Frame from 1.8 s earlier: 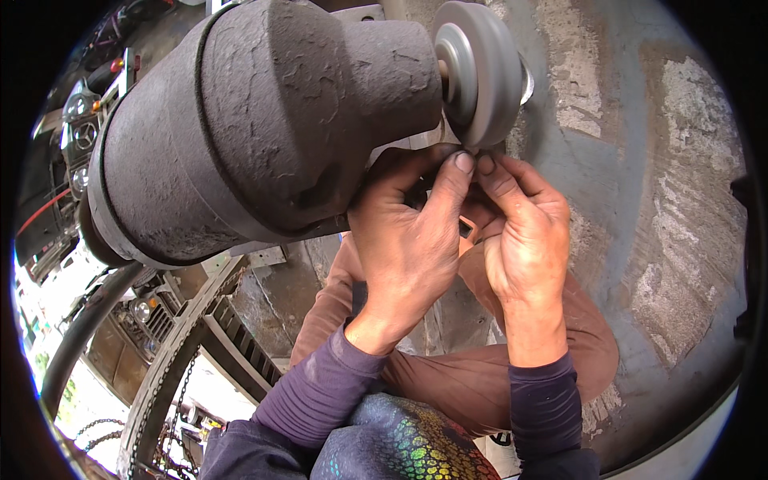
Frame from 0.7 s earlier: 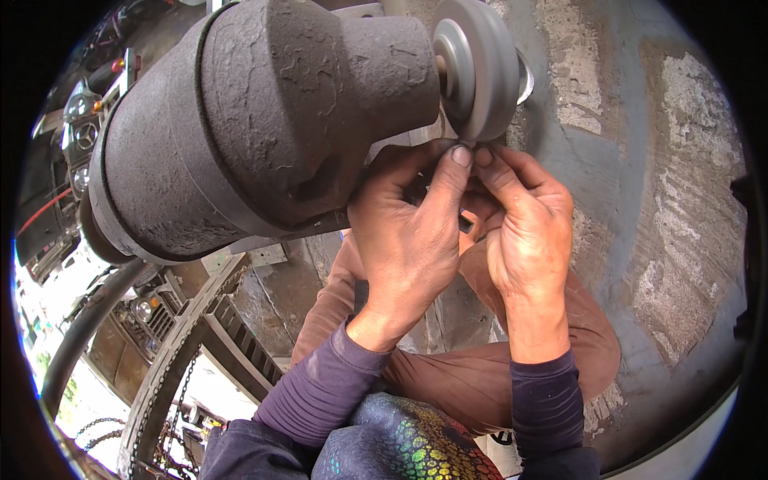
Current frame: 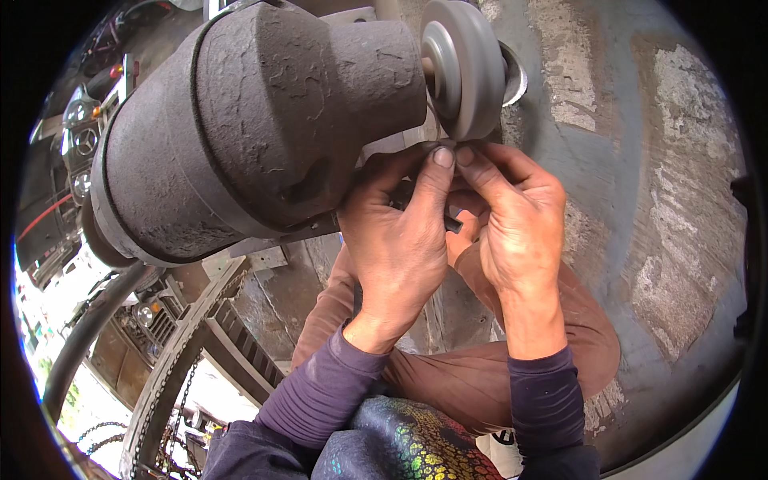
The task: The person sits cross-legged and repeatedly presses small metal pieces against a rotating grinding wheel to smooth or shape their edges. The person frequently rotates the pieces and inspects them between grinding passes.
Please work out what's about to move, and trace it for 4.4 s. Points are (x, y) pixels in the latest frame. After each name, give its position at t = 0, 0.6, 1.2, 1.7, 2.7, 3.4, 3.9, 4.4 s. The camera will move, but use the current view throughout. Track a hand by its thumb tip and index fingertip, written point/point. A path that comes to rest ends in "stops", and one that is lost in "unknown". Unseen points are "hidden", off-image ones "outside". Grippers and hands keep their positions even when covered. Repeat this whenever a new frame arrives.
left hand: (445, 155)/(445, 153) (445, 148)/(444, 152) (448, 146)/(448, 147) (453, 146)/(453, 148) (458, 145)/(460, 146) (447, 148)/(448, 149) (443, 148)/(444, 149) (451, 144)/(452, 148)

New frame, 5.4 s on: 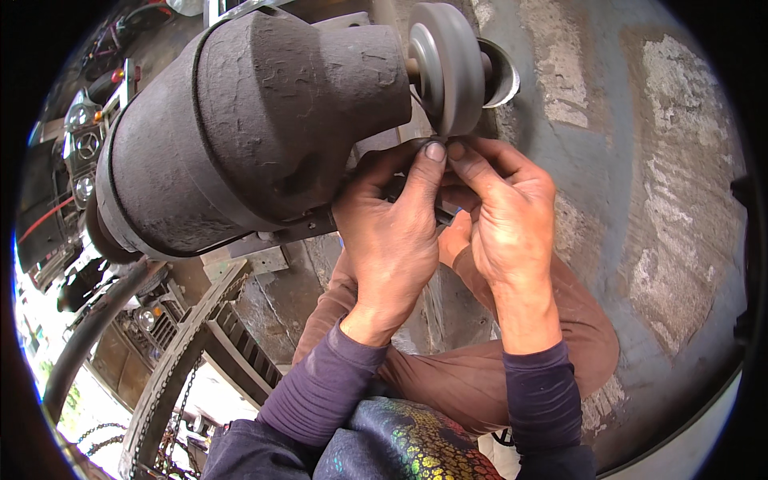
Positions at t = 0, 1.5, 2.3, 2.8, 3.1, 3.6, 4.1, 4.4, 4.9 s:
black cross-shaped carbon brush holder: (419, 197) (396, 283) (383, 287) (384, 293) (383, 302) (381, 310) (378, 309) (381, 306) (380, 298)
left hand: (436, 148)/(437, 149) (386, 251)/(405, 225) (391, 276)/(390, 249) (401, 296)/(400, 243) (370, 285)/(395, 239) (359, 282)/(397, 255) (358, 283)/(396, 260) (353, 280)/(392, 256) (353, 279)/(389, 247)
right hand: (457, 142)/(447, 139) (428, 286)/(429, 272) (419, 280)/(427, 271) (428, 291)/(433, 283) (430, 290)/(433, 269) (428, 285)/(431, 264) (422, 284)/(426, 269) (421, 289)/(427, 270) (428, 280)/(430, 270)

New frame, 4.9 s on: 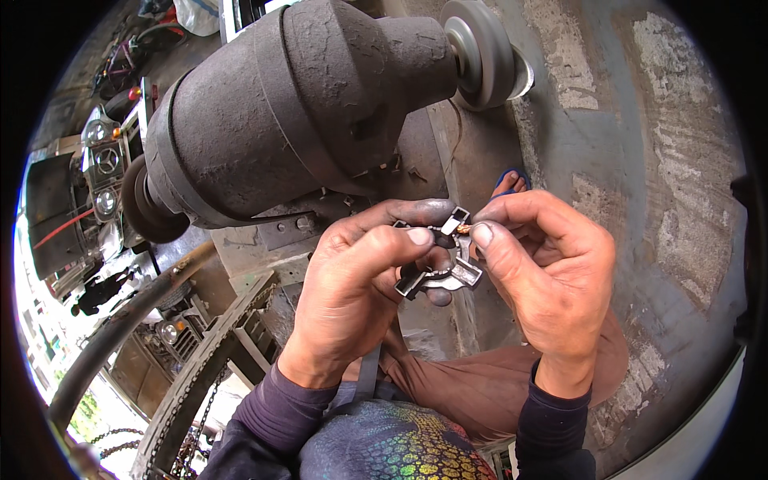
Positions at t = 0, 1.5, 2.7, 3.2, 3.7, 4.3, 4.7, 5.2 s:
black cross-shaped carbon brush holder: (438, 253) (457, 225) (474, 182) (479, 178) stops
left hand: (413, 233)/(441, 209) (476, 194)/(468, 192) (468, 137)/(470, 142) (469, 133)/(471, 141) (469, 130)/(473, 137) stops
right hand: (483, 231)/(483, 223) (488, 202)/(487, 174) (489, 136)/(476, 131) (487, 128)/(477, 123) stops

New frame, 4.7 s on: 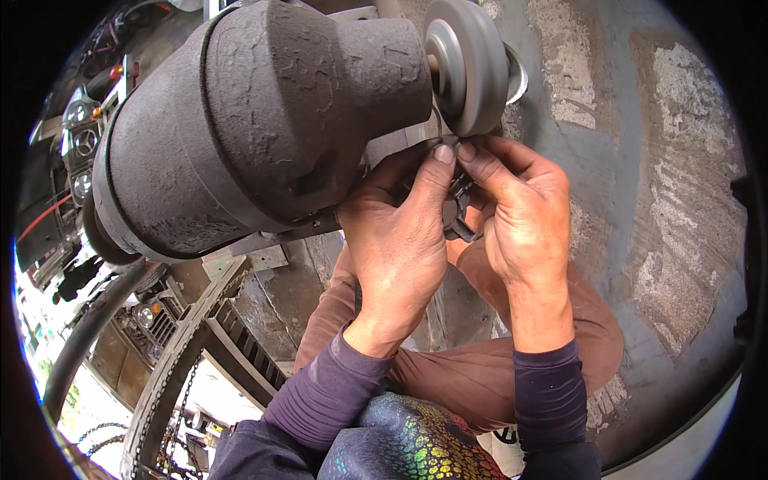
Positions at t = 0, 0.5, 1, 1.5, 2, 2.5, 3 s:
right hand: (468, 150)/(457, 138) (469, 148)/(459, 137) (472, 149)/(463, 138) (478, 146)/(468, 137) stops

